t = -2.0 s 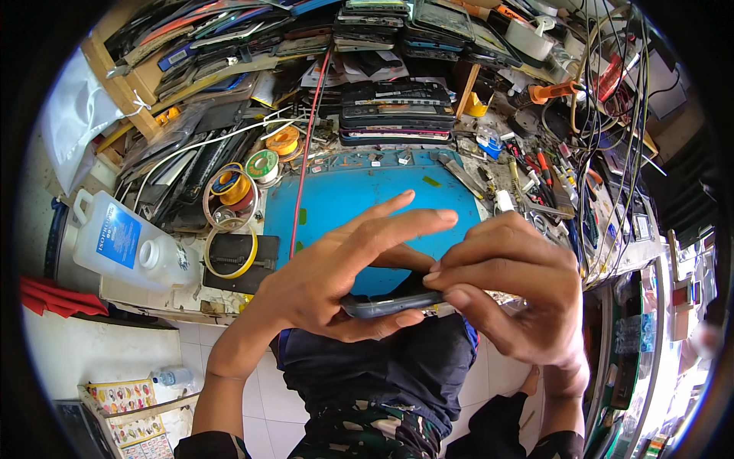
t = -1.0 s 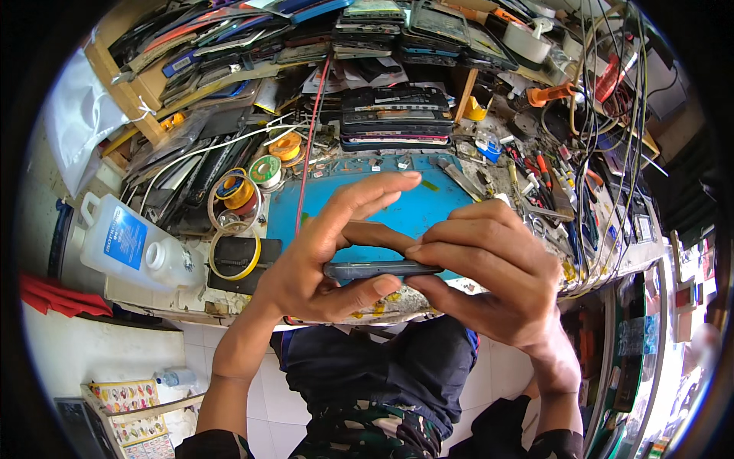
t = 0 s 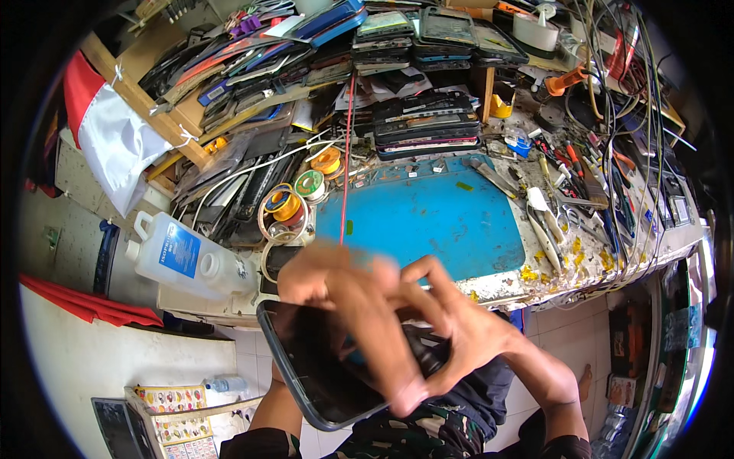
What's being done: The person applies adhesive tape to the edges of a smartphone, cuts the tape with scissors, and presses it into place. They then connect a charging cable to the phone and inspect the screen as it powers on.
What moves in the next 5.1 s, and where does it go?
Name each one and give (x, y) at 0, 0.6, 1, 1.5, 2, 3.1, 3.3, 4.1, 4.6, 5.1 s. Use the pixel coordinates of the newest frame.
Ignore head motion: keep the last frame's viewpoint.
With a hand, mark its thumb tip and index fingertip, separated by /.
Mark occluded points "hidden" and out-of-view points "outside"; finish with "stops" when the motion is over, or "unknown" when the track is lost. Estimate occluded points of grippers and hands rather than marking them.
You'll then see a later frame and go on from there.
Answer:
black smartphone: (350, 361) (425, 239) stops
white tape roll: (282, 215) (282, 215) (284, 211) (405, 289) (456, 314) (454, 334) (454, 334) (447, 339) (453, 341) (466, 352)
left hand: (310, 271)/(400, 240) (303, 283)/(294, 264) (303, 243)/(296, 231) (410, 328)/(406, 322) (449, 380)/(394, 300) (441, 400)/(448, 309) (442, 398)/(446, 309) (442, 421)/(434, 315) (445, 419)/(439, 315) (447, 403)/(475, 379)
right hand: (411, 395)/(400, 288) (455, 268)/(458, 199) (446, 291)/(457, 252) (426, 329)/(407, 299) (472, 357)/(460, 335) (469, 363)/(474, 345) (472, 364)/(474, 343) (472, 355)/(482, 332) (463, 365)/(472, 350) (464, 351)/(475, 338)

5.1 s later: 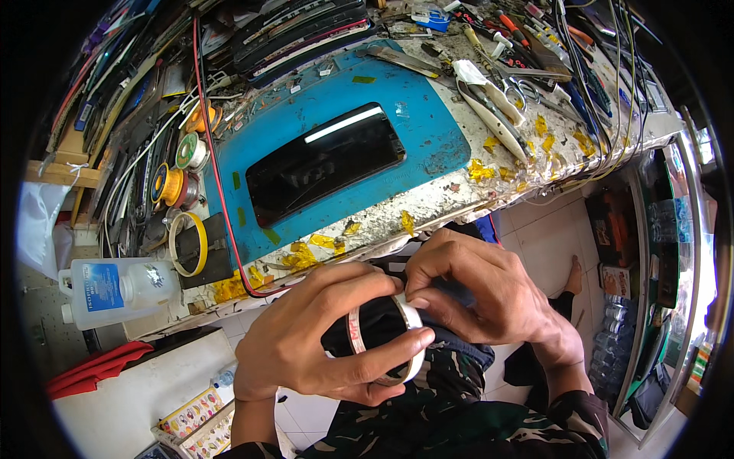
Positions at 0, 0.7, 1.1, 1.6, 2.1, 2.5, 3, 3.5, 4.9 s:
white tape roll: (385, 339) (390, 335) (375, 342) (357, 368) (347, 384) (352, 386) (349, 387) (282, 329) (181, 223)
small metal scissors: (516, 87) (516, 87) (516, 87) (542, 78) (437, 363) (428, 368) (428, 368) (473, 310) hidden
left hand: (408, 375)/(432, 345) (416, 376)/(409, 280) (391, 394)/(382, 273) (361, 424)/(361, 257) (357, 446)/(380, 277) (361, 442)/(380, 292) (357, 436)/(370, 299) (320, 373)/(247, 227) (407, 409)/(407, 250)
right hand: (409, 306)/(418, 286) (425, 278)/(432, 261) (522, 97)/(531, 84) (556, 89)/(554, 54) (445, 402)/(411, 353) (432, 397)/(406, 356) (431, 397)/(407, 356) (470, 309)/(452, 268) (408, 334)/(389, 315)

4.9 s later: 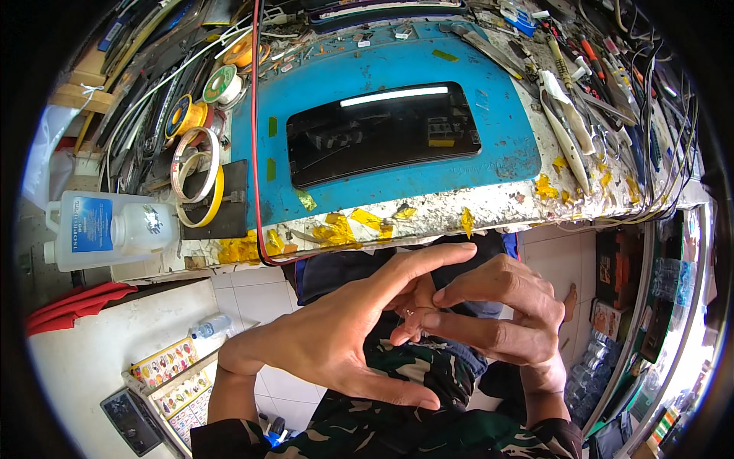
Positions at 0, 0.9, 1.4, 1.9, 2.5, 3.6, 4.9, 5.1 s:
black smartphone: (383, 133) (393, 169) (398, 187) (406, 185) (407, 187) (365, 229) (330, 204) (324, 204)
small piece of clear tape: (411, 314) (418, 269) (421, 248) (419, 244) (419, 249) hidden hidden hidden
left hand: (424, 419)/(464, 252) (368, 242)/(284, 118) (392, 272)/(311, 164) (406, 282)/(399, 231) (403, 275)/(403, 234) (418, 337)/(220, 182) (378, 320)/(203, 131) (366, 310)/(205, 126)
right hand: (439, 340)/(432, 320) (464, 264)/(479, 260) (425, 258)/(422, 250) (428, 261)/(420, 251) (425, 261)/(418, 253) (409, 271)/(406, 264) (383, 240)/(384, 201) (389, 242)/(385, 199)

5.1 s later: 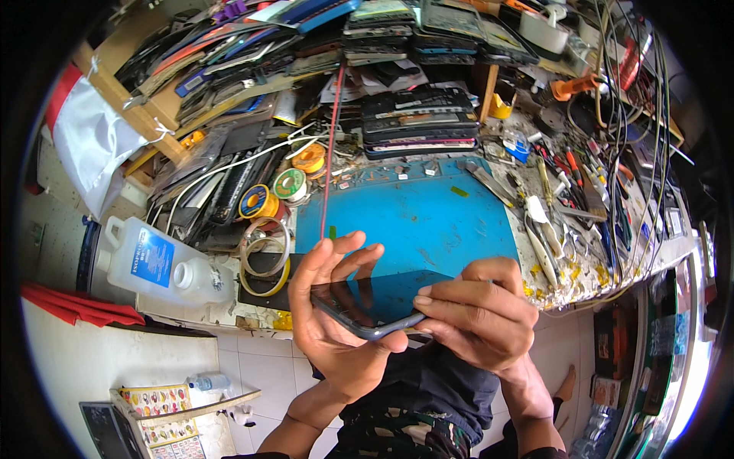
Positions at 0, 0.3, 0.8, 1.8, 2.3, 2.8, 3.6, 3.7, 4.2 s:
black smartphone: (388, 301) (392, 304) (404, 271) (422, 245) stops
white tape roll: (265, 247) (265, 247) (265, 247) (378, 279) (385, 327) (375, 347) (367, 355) (368, 353) (388, 342)
left hand: (413, 353)/(312, 236) (422, 347)/(339, 237) (330, 310)/(283, 225) (355, 343)/(349, 322) (422, 364)/(329, 278) (416, 356)/(379, 345) (398, 335)/(383, 366) (390, 340)/(368, 357) (416, 361)/(378, 295)
right hand: (416, 325)/(420, 301) (412, 329)/(418, 278) (423, 324)/(403, 205) (411, 342)/(395, 301) (427, 385)/(420, 362) (442, 381)/(426, 373) (441, 379)/(428, 377) (440, 378)/(426, 373) (443, 369)/(453, 352)

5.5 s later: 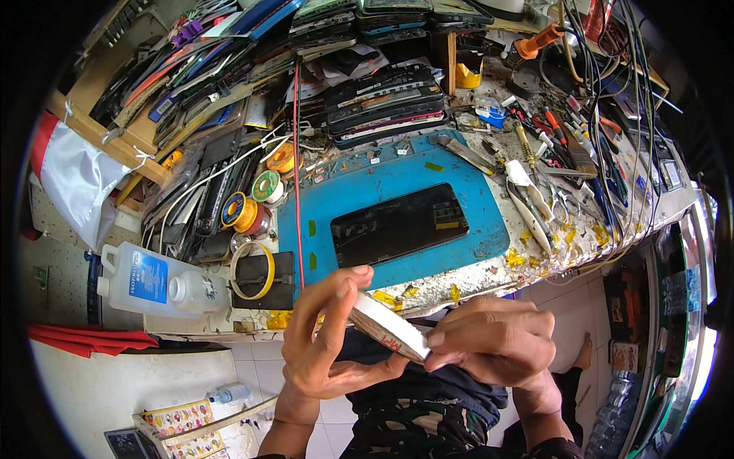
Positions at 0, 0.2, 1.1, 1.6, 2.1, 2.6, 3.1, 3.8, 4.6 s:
white tape roll: (390, 327) (391, 329) (394, 329) (402, 323) (419, 341) (427, 360) (429, 356) (398, 369) (381, 403)
small metal scissors: (555, 199) (555, 199) (555, 199) (555, 199) (555, 199) (555, 199) (555, 199) (577, 200) (461, 402)
left hand: (415, 350)/(358, 277) (418, 358)/(338, 273) (431, 382)/(359, 272) (432, 370)/(373, 257) (434, 376)/(468, 364) (444, 399)/(435, 327) (441, 400)/(432, 308) (399, 426)/(396, 281) (382, 458)/(432, 304)
right hand: (418, 363)/(435, 343) (423, 360)/(439, 338) (429, 356)/(438, 334) (438, 340)/(451, 324) (449, 330)/(457, 316) (440, 314)/(445, 294) (463, 287)/(473, 278) (578, 208)/(582, 193) (455, 431)/(435, 384)

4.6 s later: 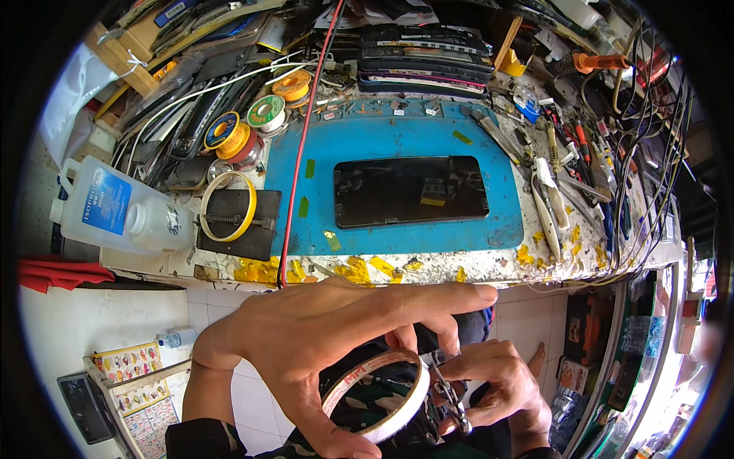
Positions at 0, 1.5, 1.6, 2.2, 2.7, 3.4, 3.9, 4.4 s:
black smartphone: (411, 192) (411, 192) (411, 192) (411, 192) (411, 192) (425, 189) (431, 239) (427, 246)
white tape roll: (376, 397) (228, 176) stops
small metal scissors: (448, 398) (579, 203) (579, 203) (574, 207) stops
small piece of clear tape: hidden hidden hidden hidden (399, 343) (496, 283) (470, 287) (458, 284)
left hand: outside/(465, 290) (254, 186)/(215, 100) (256, 182)/(213, 105) (375, 411)/(356, 210) (400, 452)/(451, 275) (409, 236)/(421, 136) (410, 280)/(422, 176) (406, 296)/(413, 189)
right hand: (437, 427)/(424, 375) (595, 208)/(596, 189) (595, 205)/(597, 183) (457, 318)/(470, 310) (446, 361)/(427, 341) (496, 279)/(512, 273) (468, 283)/(484, 287) (452, 282)/(467, 282)

